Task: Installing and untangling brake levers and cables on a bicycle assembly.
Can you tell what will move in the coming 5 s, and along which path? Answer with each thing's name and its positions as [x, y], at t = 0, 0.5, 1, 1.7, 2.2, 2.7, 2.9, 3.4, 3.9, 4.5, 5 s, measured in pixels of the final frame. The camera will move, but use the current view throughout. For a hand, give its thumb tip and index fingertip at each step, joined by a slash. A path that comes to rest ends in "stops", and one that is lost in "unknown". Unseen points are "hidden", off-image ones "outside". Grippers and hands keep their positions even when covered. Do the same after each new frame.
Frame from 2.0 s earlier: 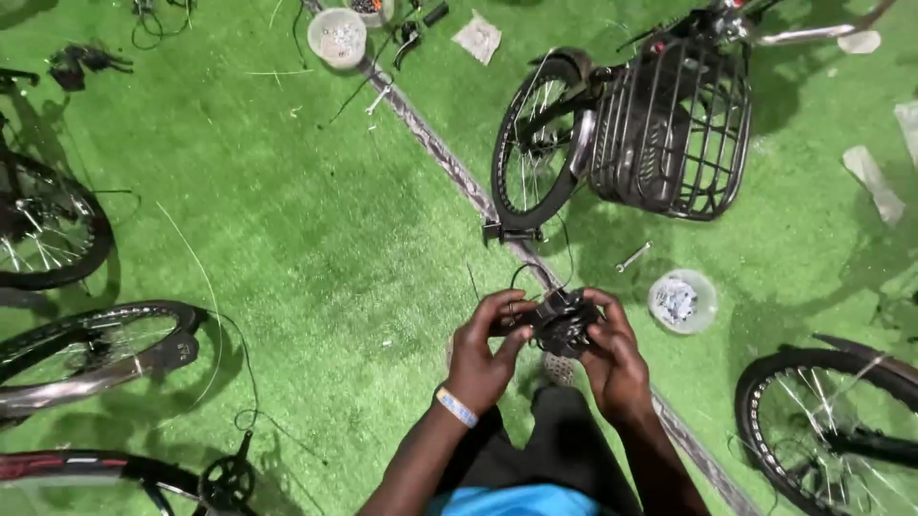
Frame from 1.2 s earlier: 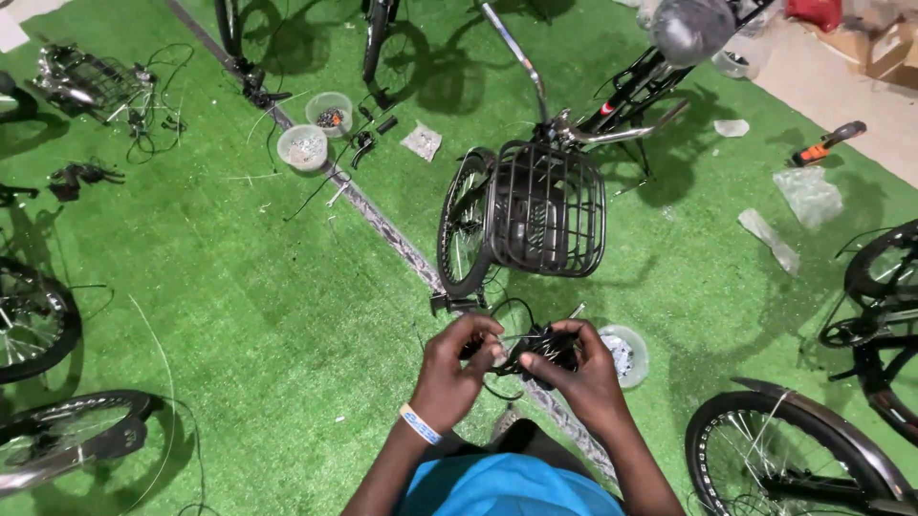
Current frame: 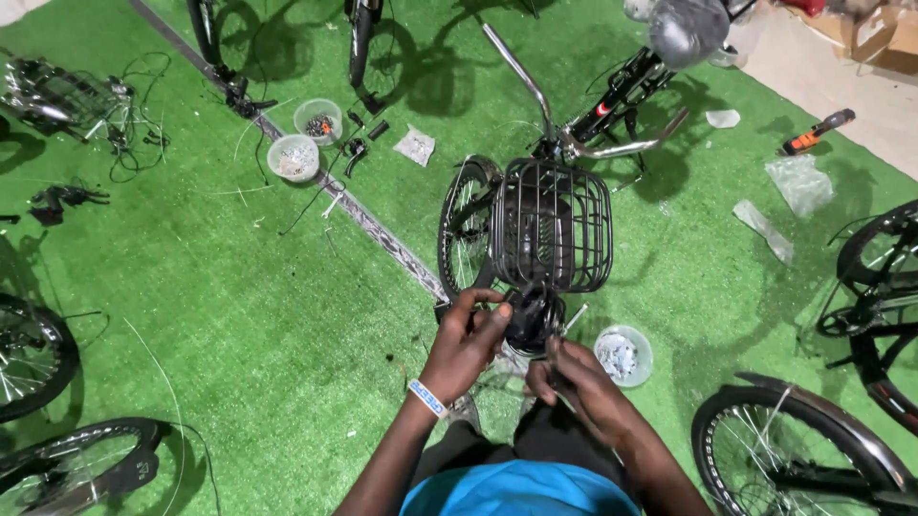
black brake lever with cable: [528, 315] [516, 288] [497, 256] [356, 294] [463, 283] [421, 271] [445, 296] [443, 342] [390, 317] [424, 299] [357, 284]
left hand: [505, 308]/[504, 303] [515, 292]/[509, 283] [498, 255]/[491, 257] [348, 287]/[350, 301] [447, 272]/[445, 299] [416, 283]/[413, 277] [452, 310]/[433, 295] [453, 361]/[436, 338] [406, 331]/[379, 324] [441, 319]/[417, 307] [379, 303]/[350, 296]
right hand: [555, 338]/[534, 376] [600, 322]/[593, 328] [515, 276]/[511, 289] [685, 287]/[676, 285] [483, 336]/[472, 319] [518, 375]/[518, 385] [493, 363]/[489, 304] [517, 302]/[514, 300] [544, 296]/[541, 289] [457, 350]/[460, 312] [492, 322]/[489, 299]

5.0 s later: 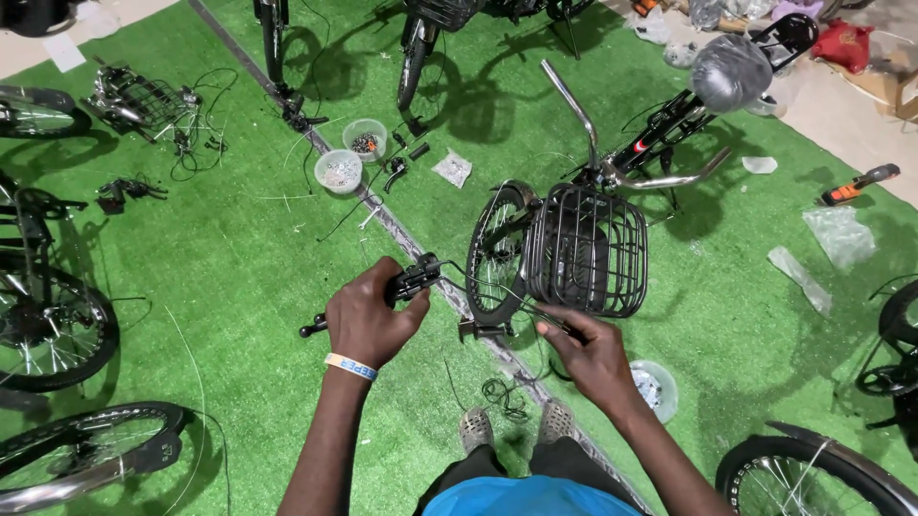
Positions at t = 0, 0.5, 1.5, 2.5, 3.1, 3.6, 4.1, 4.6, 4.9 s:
black brake lever with cable: [410, 278] [399, 273] hidden [513, 362] [516, 363] [506, 359] [528, 360] [468, 347] [256, 318]
left hand: [429, 297]/[402, 289] [415, 297]/[387, 290] [31, 341]/[54, 362] [526, 344]/[529, 351] [541, 348]/[536, 351] [533, 344]/[530, 345] [557, 378]/[554, 376] [484, 335]/[472, 328] [256, 295]/[237, 302]
right hand: [535, 326]/[534, 304] [592, 299]/[580, 294] [684, 337]/[694, 355] [532, 335]/[531, 322] [551, 320]/[540, 312] [551, 345]/[545, 322] [560, 342]/[543, 310] [588, 323]/[543, 335] [779, 330]/[759, 365]

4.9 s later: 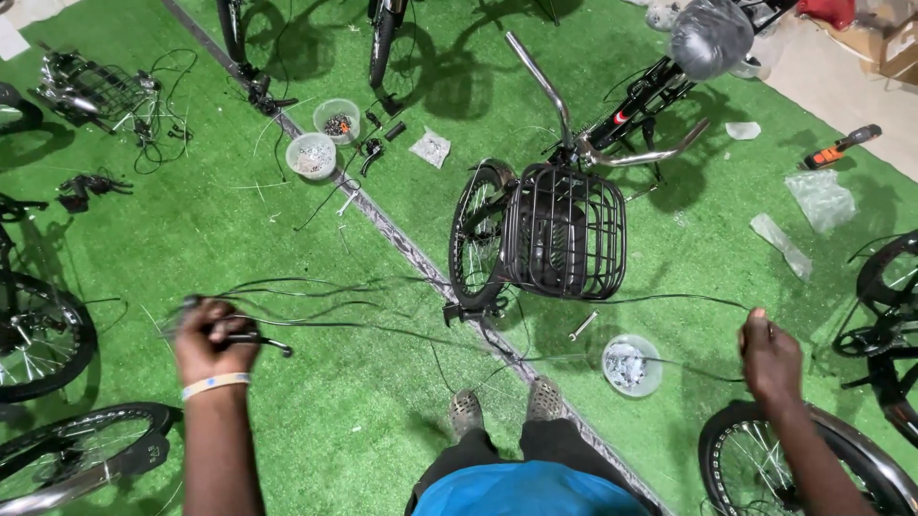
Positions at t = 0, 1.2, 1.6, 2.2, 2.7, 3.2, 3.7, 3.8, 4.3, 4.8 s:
black brake lever with cable: [218, 330] hidden hidden [456, 341] [531, 348] [727, 359] [600, 354] [559, 347] [508, 356] [487, 361]
black brake lever with cable: hidden hidden hidden [436, 340] [429, 342] [133, 387] [312, 364] [380, 349] [445, 341] [432, 324]

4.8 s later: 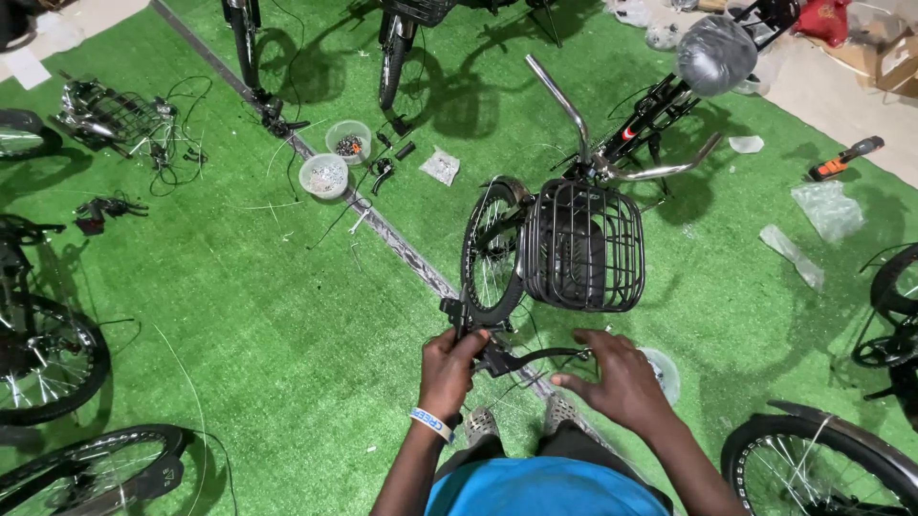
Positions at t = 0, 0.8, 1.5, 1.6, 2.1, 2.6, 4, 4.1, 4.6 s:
black brake lever with cable: [516, 360] [534, 369] [581, 340] [615, 326] [747, 263] [785, 186] [693, 195] [679, 205] [649, 193]
black brake lever with cable: [460, 324] [477, 343] [470, 348] [457, 358] [432, 354] [492, 255] [546, 209] [550, 212] [541, 200]
left hand: [483, 331]/[483, 340] [496, 365]/[506, 360] [505, 352]/[496, 332] [484, 347]/[473, 332] [450, 356]/[455, 352] [491, 250]/[505, 261] [547, 198]/[549, 215] [551, 200]/[553, 216] [559, 199]/[533, 197]
right hand: [551, 378]/[574, 328] [605, 303]/[600, 299] [564, 343]/[570, 329] [597, 329]/[602, 316] [742, 280]/[742, 278] [755, 190]/[771, 189] [675, 187]/[683, 192] [658, 196]/[665, 200] [610, 194]/[602, 194]

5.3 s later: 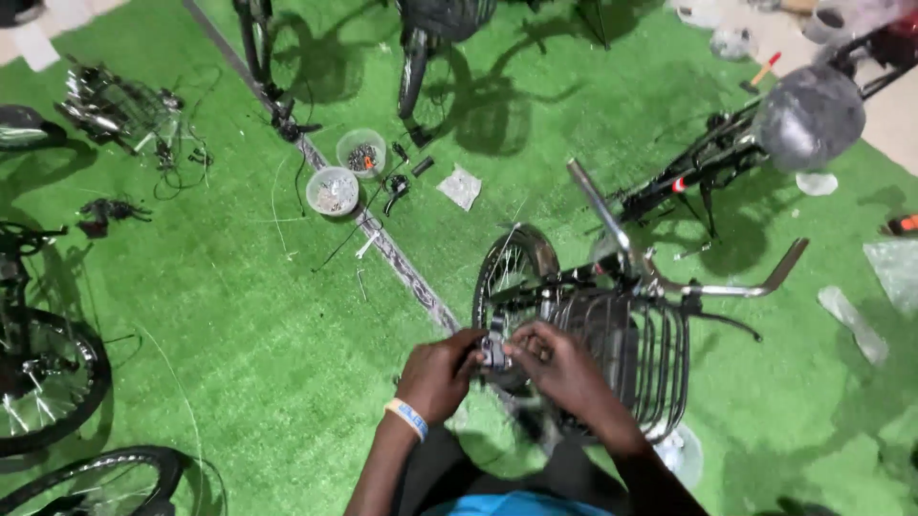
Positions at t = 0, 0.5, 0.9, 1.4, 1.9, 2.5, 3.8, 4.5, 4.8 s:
black brake lever with cable: [492, 348] [435, 294] [441, 252] [518, 162] [542, 186] [580, 239] hidden hidden hidden
left hand: [482, 355]/[489, 336] [402, 320]/[383, 296] [454, 254]/[457, 248] [535, 169]/[531, 172] [556, 201]/[552, 205] [551, 291]/[558, 281] [418, 202]/[419, 199] [386, 176]/[385, 165] [407, 214]/[401, 209]
right hand: [508, 353]/[507, 347] [457, 309]/[457, 304] [468, 266]/[469, 263] [569, 238]/[568, 234] [591, 166]/[584, 171] [572, 225]/[610, 221] [570, 156]/[595, 163] [419, 173]/[428, 185] [410, 192]/[414, 198]

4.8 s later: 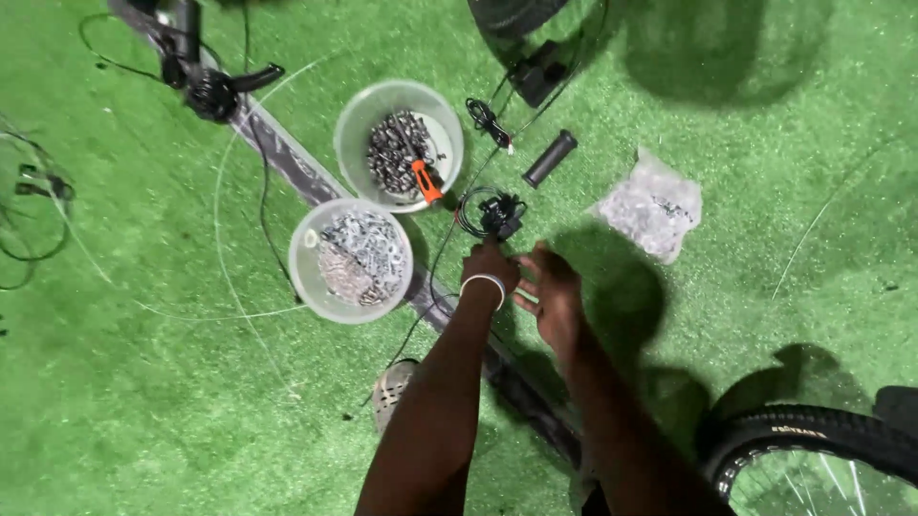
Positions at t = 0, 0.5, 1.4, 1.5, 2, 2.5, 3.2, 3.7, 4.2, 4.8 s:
black brake lever with coiled cable: [498, 219] [507, 240] hidden hidden hidden hidden hidden hidden hidden hidden
right hand: [540, 251]/[538, 248] [526, 273]/[538, 275] unknown

